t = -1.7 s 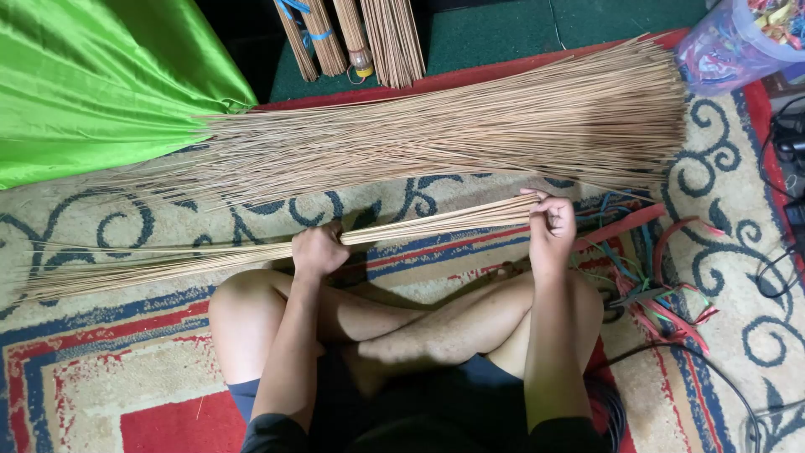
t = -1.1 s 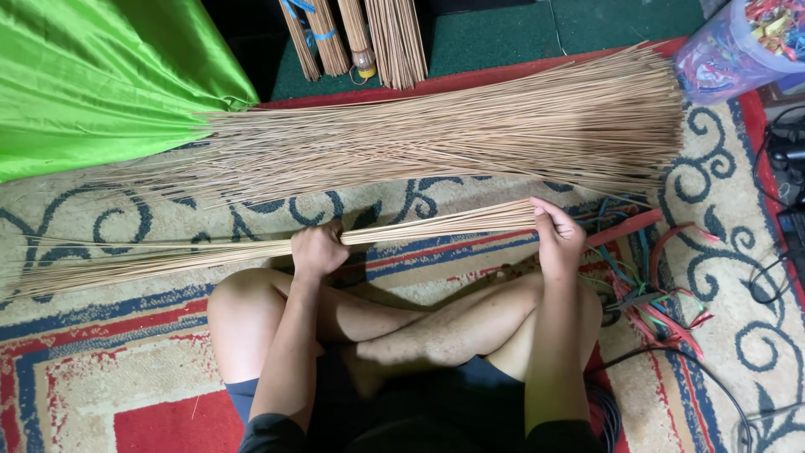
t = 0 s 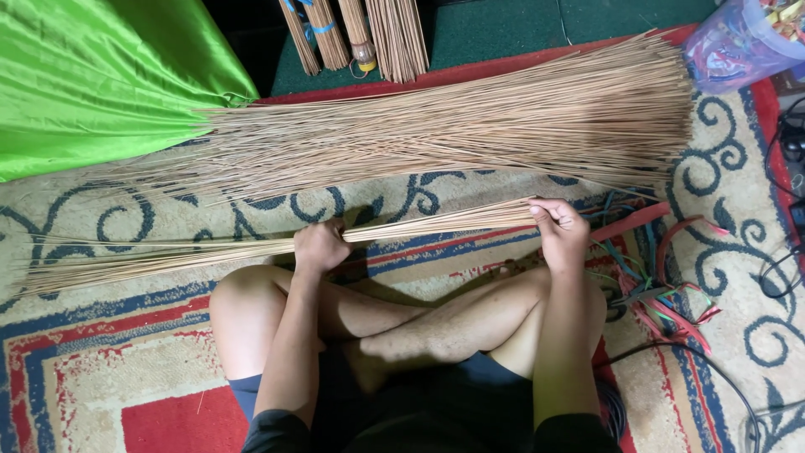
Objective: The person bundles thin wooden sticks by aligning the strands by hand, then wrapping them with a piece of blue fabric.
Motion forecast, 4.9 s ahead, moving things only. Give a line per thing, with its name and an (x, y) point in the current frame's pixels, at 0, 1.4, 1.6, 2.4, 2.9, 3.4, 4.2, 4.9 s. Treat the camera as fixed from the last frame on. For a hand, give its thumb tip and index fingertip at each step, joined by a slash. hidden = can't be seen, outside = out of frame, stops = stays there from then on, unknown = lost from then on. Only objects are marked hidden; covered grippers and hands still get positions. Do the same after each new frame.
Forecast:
small bundle of thin wooden sticks: (352, 235) (368, 242) (365, 236) (359, 226) (365, 230) (360, 237) (355, 232) (353, 226)
left hand: (344, 243)/(341, 239) (366, 247)/(354, 230) (336, 241)/(329, 247) (342, 215)/(332, 229) (354, 230)/(340, 229) (333, 249)/(332, 242) (332, 235)/(319, 240) (338, 238)/(327, 236)
right hand: (533, 208)/(529, 202) (568, 188)/(561, 187) (613, 199)/(581, 187) (599, 202)/(568, 182) (576, 188)/(581, 179) (582, 202)/(592, 178) (567, 182)/(538, 175) (563, 194)/(560, 177)

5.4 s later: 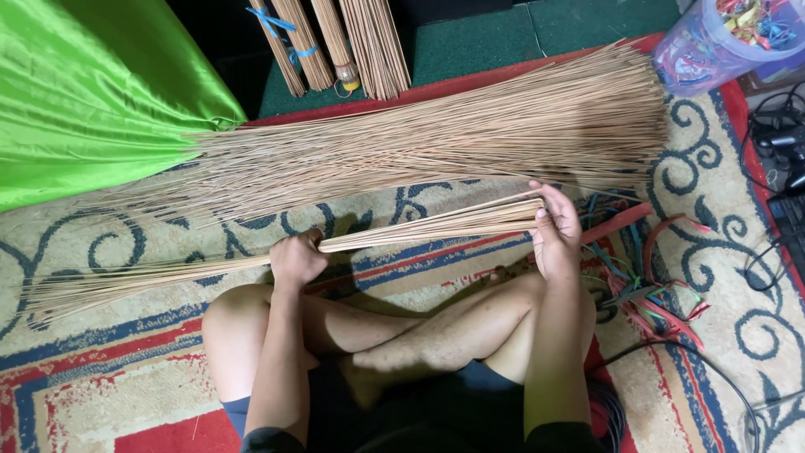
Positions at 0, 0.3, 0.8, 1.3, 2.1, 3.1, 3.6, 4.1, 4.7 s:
left hand: (330, 254)/(319, 250) (329, 253)/(321, 250) (330, 254)/(321, 251) (328, 252)/(319, 250) (318, 239)/(306, 246) (321, 238)/(313, 247) (322, 237)/(315, 248) (325, 244)/(314, 249) (323, 248)/(311, 250)
right hand: (543, 209)/(547, 186) (542, 209)/(543, 202) (533, 207)/(541, 204) (534, 205)/(539, 206) (522, 210)/(523, 203) (552, 198)/(545, 193) (549, 189)/(533, 177) (558, 195)/(536, 190) (544, 210)/(536, 199)

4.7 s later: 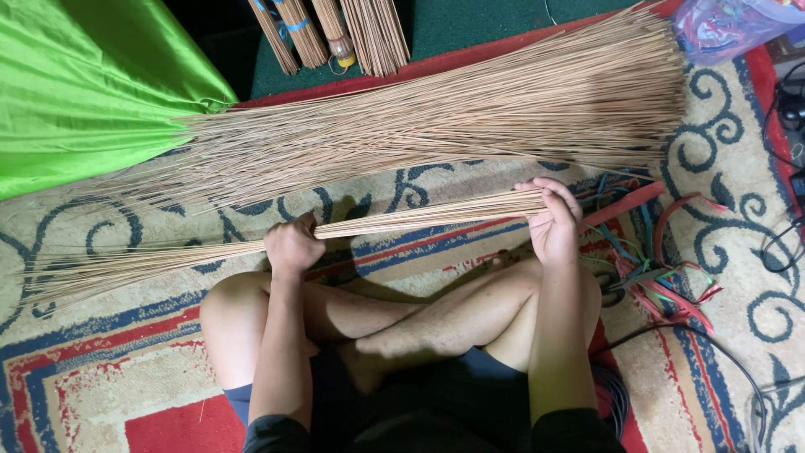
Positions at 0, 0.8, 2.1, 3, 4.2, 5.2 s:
left hand: (321, 234)/(308, 236) (333, 251)/(329, 242) (331, 237)/(319, 243) (329, 234)/(317, 236) (337, 238)/(326, 242) (338, 236)/(327, 237)
right hand: (548, 194)/(539, 182) (541, 191)/(526, 185) (541, 180)/(544, 176) (533, 199)/(523, 197) (583, 164)/(536, 159) (563, 166)/(543, 151)

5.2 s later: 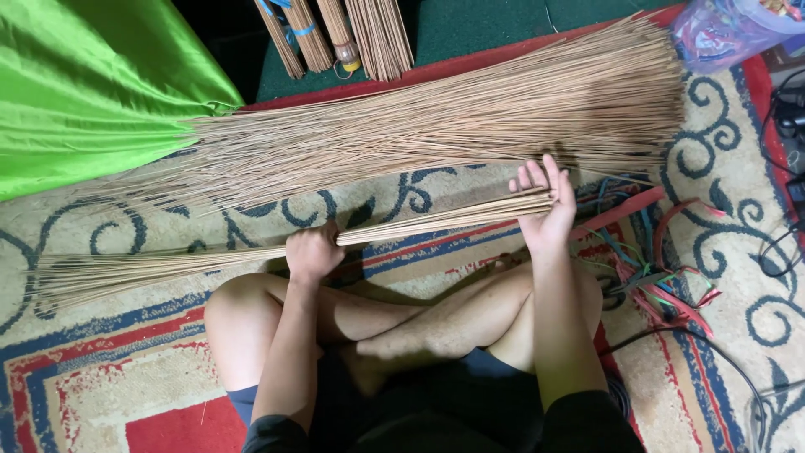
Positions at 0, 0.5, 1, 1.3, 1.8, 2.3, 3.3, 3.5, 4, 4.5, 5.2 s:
left hand: (342, 239)/(330, 240) (346, 257)/(341, 252) (353, 235)/(337, 235) (348, 241)/(330, 247) (341, 243)/(329, 246) (335, 245)/(326, 245) (332, 241)/(324, 240) stops
right hand: (566, 172)/(545, 157) (566, 173)/(543, 178) (577, 179)/(562, 200) (583, 168)/(551, 155) (557, 175)/(500, 177) (569, 175)/(545, 163) (540, 206)/(536, 199) (541, 211)/(534, 206) (543, 214)/(537, 209) (534, 221)/(531, 216) (532, 221)/(532, 214)

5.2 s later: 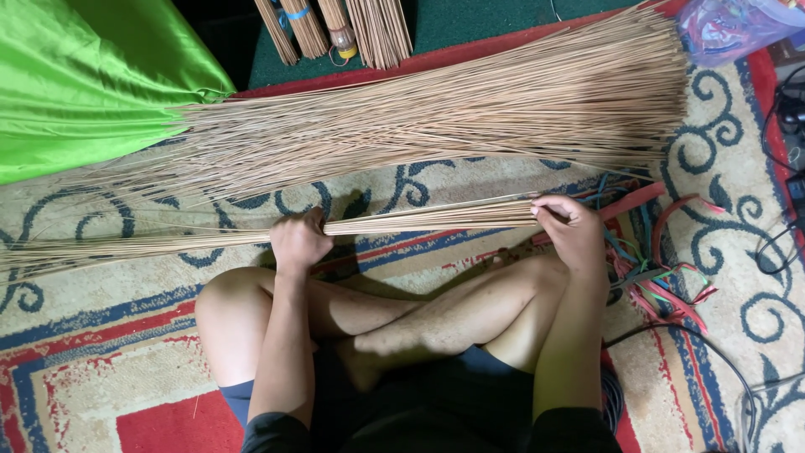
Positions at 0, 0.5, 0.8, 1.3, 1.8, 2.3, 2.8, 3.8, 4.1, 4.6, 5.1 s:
small bundle of thin wooden sticks: (338, 228) (339, 227) (339, 227) (339, 227) (340, 228) (339, 227) (348, 228) (354, 221) (356, 225) (365, 225) (357, 229)
left hand: (331, 226)/(316, 232) (331, 226)/(314, 233) (334, 226)/(315, 233) (335, 225)/(316, 233) (333, 227)/(316, 233) (328, 226)/(317, 230) (339, 225)/(328, 231) (349, 212)/(340, 220) (353, 223)/(341, 225) (365, 238)/(364, 227) (402, 230)/(391, 215)
right hand: (533, 213)/(533, 205) (534, 214)/(534, 206) (533, 214)/(532, 208) (528, 220)/(529, 211) (529, 217)/(528, 208) (538, 209)/(537, 204) (566, 166)/(520, 158) (570, 165)/(557, 160) (589, 170)/(567, 159) (550, 177)/(538, 132) (553, 161)/(545, 190)

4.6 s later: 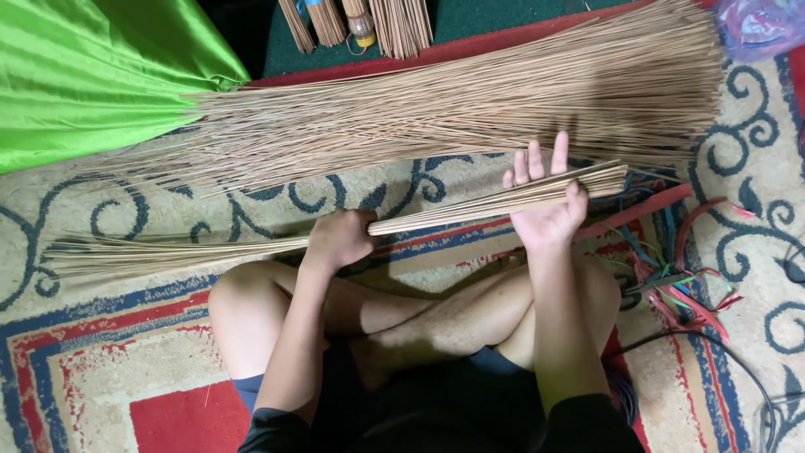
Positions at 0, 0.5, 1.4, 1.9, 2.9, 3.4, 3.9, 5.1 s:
small bundle of thin wooden sticks: (380, 226) (371, 230) (361, 226) (368, 228) (376, 230) stops
left hand: (379, 239)/(378, 227) (417, 233)/(407, 216) (403, 196)/(416, 220) (393, 221)/(388, 224) (486, 219)/(474, 200) (505, 195)/(504, 199) (422, 168)/(430, 203) (437, 180)/(443, 205)
right hand: (575, 184)/(564, 135) (578, 166)/(569, 196) (574, 164)/(567, 191) (573, 162)/(566, 190) (580, 169)/(576, 198) (578, 170)/(575, 199) (581, 171)/(577, 197) (582, 182)/(578, 203)

